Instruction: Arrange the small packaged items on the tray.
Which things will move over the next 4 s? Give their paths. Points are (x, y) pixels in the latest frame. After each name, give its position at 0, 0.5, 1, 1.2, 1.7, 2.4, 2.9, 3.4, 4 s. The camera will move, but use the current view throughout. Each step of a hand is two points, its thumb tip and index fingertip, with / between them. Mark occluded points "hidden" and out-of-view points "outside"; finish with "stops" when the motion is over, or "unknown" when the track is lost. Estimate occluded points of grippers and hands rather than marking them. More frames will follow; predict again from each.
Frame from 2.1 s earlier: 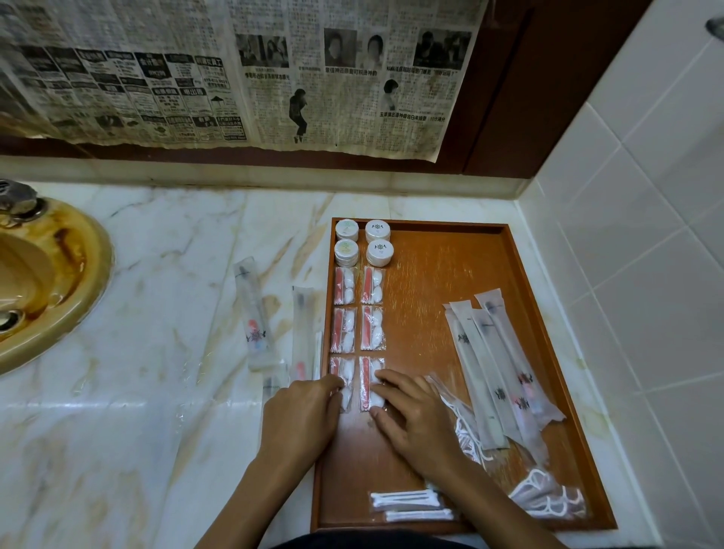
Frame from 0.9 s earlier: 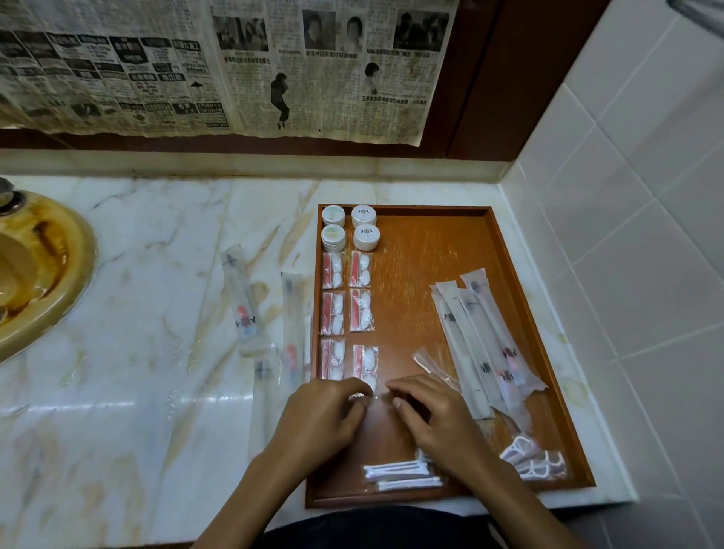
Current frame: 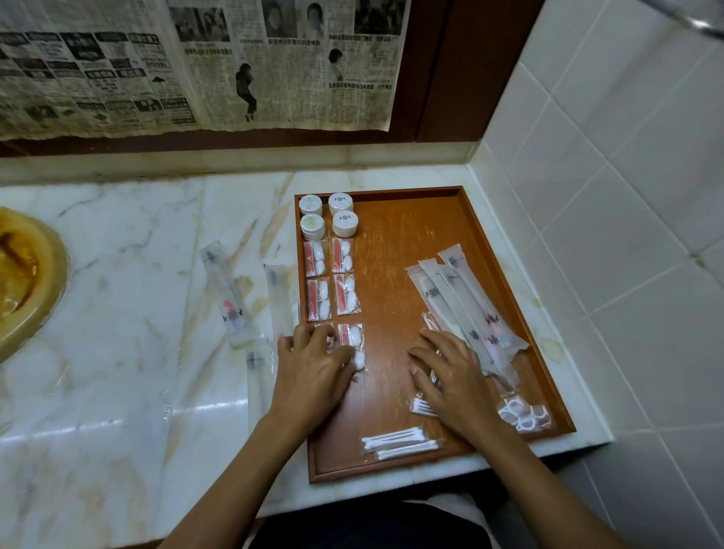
pair of long frosted toothbrush packets: (448, 314) (448, 314) (450, 306) (453, 305) (463, 296) (537, 276) (550, 281) stops
long frosted toothbrush packet: (483, 301) (483, 301) (483, 301) (483, 301) (483, 301) (483, 301) (479, 299) (538, 279) (545, 289)
left hand: (349, 364)/(343, 357) (340, 385)/(339, 378) (386, 392)/(392, 383) (434, 358)/(436, 340) (454, 350)/(460, 317) (461, 340)/(457, 296) (458, 343)/(443, 287) (459, 344)/(444, 287) (469, 392)/(473, 323)
right hand: (416, 367)/(411, 354) (426, 363)/(415, 351) (451, 348)/(478, 312) (436, 367)/(481, 303) (474, 339)/(492, 309) (522, 306)/(548, 281) (480, 339)/(484, 318) (541, 301)/(553, 279) (485, 419)/(489, 380)

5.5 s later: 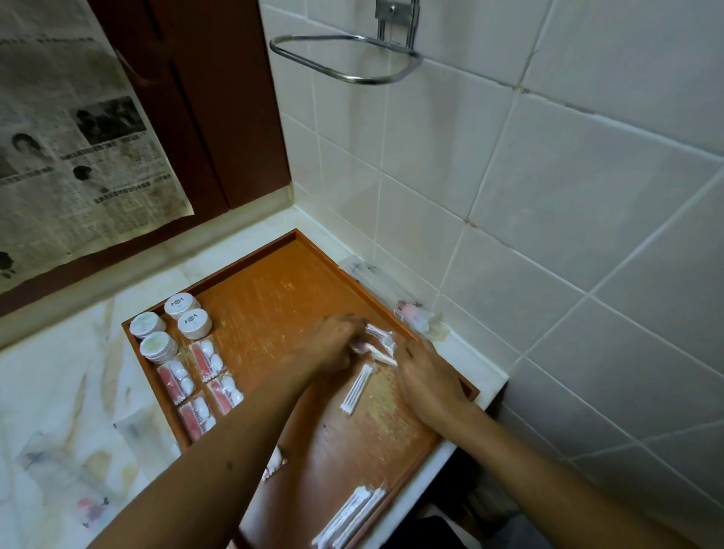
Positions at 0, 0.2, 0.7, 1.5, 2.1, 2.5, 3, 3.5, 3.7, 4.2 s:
cotton swab packet: (340, 516) (340, 516) (340, 516) (340, 516) (340, 516) (348, 509) (289, 501) (274, 495) stops
bunch of wrapped white floss picks: (386, 341) (386, 344) (405, 315) (397, 319) (389, 322) stops
left hand: (356, 345)/(370, 332) (356, 341)/(362, 332) (358, 338)/(364, 319) (366, 273)/(352, 251) (319, 433)/(323, 422) (311, 518)/(312, 509) (269, 521)/(254, 543) (246, 536)/outside (247, 533)/(248, 547) (253, 536)/(247, 536)
right hand: (399, 374)/(396, 346) (397, 362)/(391, 346) (415, 299)/(416, 279) (418, 340)/(412, 320) (355, 439)/(348, 436) (345, 493)/(346, 489) (296, 494)/(297, 487) (296, 481)/(289, 469) stops

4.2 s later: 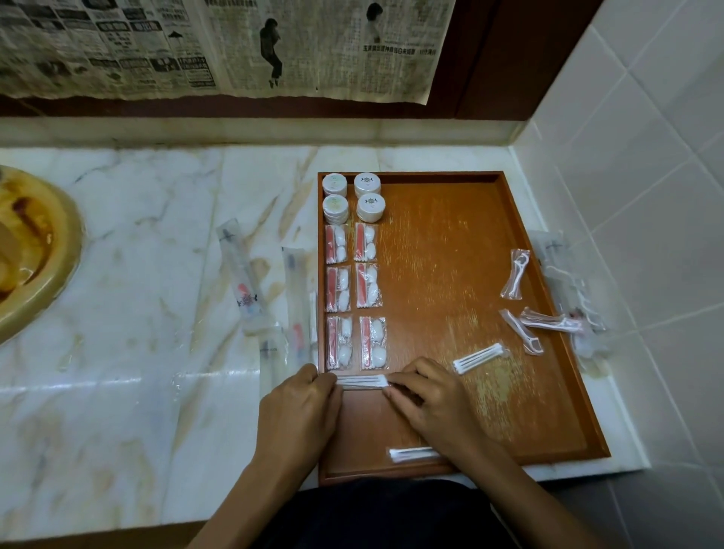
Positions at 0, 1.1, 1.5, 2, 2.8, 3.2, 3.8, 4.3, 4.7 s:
cotton swab packet: (413, 454) (413, 454) (413, 435) (371, 417) (368, 402) (368, 401) (365, 400) stops
cotton swab packet: (478, 358) (478, 358) (467, 366) (407, 400) (402, 434) (388, 441) (372, 420) stops
left hand: (336, 401)/(333, 398) (396, 434)/(382, 433) (389, 439)/(374, 444) (347, 426)/(342, 433) (343, 422)/(340, 417) (338, 430)/(334, 427) (339, 400)/(340, 395) stops
right hand: (386, 388)/(387, 375) (444, 425)/(436, 411) (466, 371)/(462, 347) (406, 417)/(407, 400) (420, 437)/(412, 423) (410, 444)/(406, 420) (395, 428)/(397, 413) stops

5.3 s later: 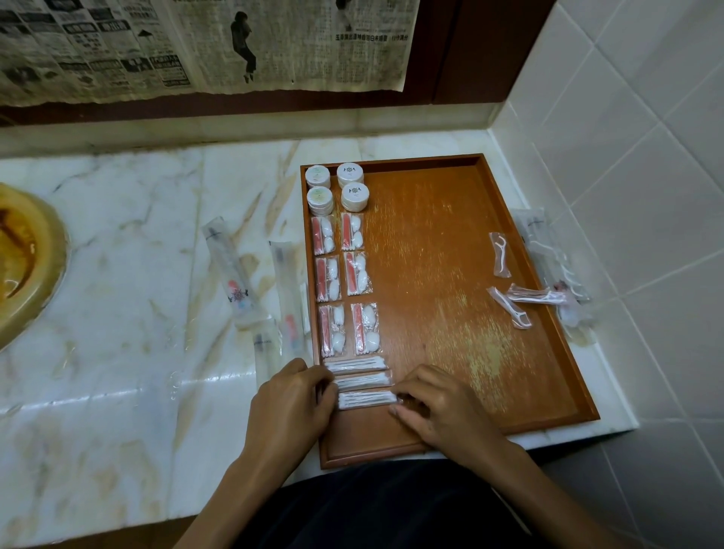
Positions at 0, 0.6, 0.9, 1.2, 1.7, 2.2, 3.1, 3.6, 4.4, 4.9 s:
cotton swab packet: hidden hidden hidden hidden hidden (281, 345) (292, 337) (299, 332) (394, 325) (379, 404)
long frosted toothbrush packet: (287, 300) (287, 300) (287, 300) (287, 300) (287, 300) (215, 312) (257, 286) (278, 288) (268, 278) (274, 283)
left hand: (338, 381)/(335, 378) (336, 382)/(335, 379) (336, 382)/(335, 378) (303, 355)/(301, 349) (260, 358)/(265, 344) (248, 356)/(257, 338) (282, 353)/(278, 345) (294, 371)/(291, 352) (292, 347)/(279, 343) (291, 357)/(280, 355)
right hand: (392, 406)/(391, 390) (392, 405)/(390, 391) (390, 409)/(389, 391) (390, 397)/(390, 381) (320, 306)/(316, 297) (295, 312)/(305, 288) (288, 318)/(305, 300) (290, 321)/(294, 304) (400, 315)/(403, 295) (398, 391)/(403, 385)

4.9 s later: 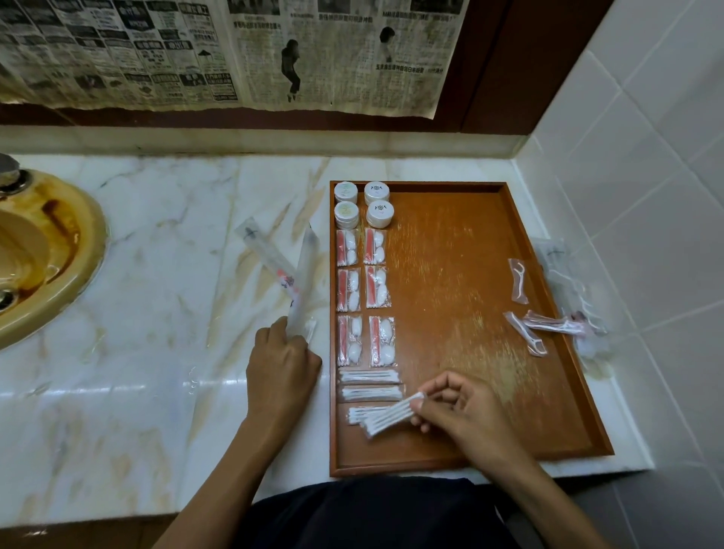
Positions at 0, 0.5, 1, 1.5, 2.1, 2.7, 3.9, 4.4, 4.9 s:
cotton swab packet: (393, 415) (386, 425) (378, 430) (375, 419) (377, 425) (375, 426) stops
cotton swab packet: (310, 333) (319, 334) (321, 373) (366, 445) (377, 449) stops
left hand: (307, 362)/(296, 360) (311, 353)/(306, 352) (318, 383)/(315, 370) (356, 445)/(360, 439) (362, 450)/(353, 456) (349, 436)/(346, 427) (344, 413)/(344, 399) (343, 386)/(340, 374) (441, 347)/(443, 342)
right hand: (413, 404)/(418, 399) (409, 433)/(415, 413) (402, 433)/(398, 427) (407, 425)/(401, 418) (408, 429)/(403, 418) (407, 430)/(400, 422) (411, 412)/(405, 398) (430, 402)/(423, 392) (540, 363)/(530, 349)

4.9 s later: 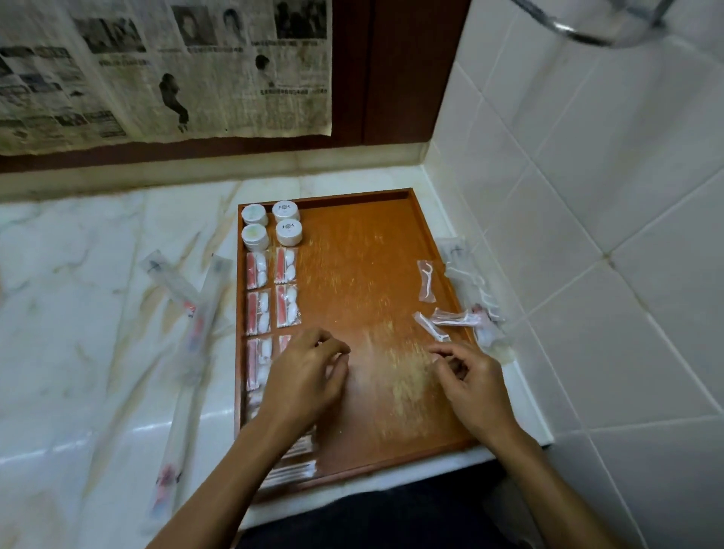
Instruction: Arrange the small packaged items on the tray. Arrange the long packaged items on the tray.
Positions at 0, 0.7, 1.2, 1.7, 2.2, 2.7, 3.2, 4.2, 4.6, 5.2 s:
long frosted toothbrush packet: (201, 318) (202, 319) (155, 301) (317, 301) (374, 322) (405, 322) (387, 338) (329, 319) (338, 333) (335, 332)
left hand: (341, 358)/(344, 352) (190, 369)/(173, 359) (136, 334)/(153, 349) (281, 348)/(293, 345) (353, 352)/(344, 342) (375, 330)/(373, 365) (359, 344)/(355, 354) (318, 303)/(317, 306) (336, 311)/(326, 312) (323, 308)/(320, 308)
right hand: (435, 359)/(424, 348) (256, 326)/(246, 322) (233, 298)/(224, 297) (328, 264)/(315, 271) (395, 289)/(394, 284) (449, 250)/(455, 272) (413, 296)/(403, 299) (379, 326)/(374, 320) (372, 319)/(364, 330) (381, 335)/(366, 343)

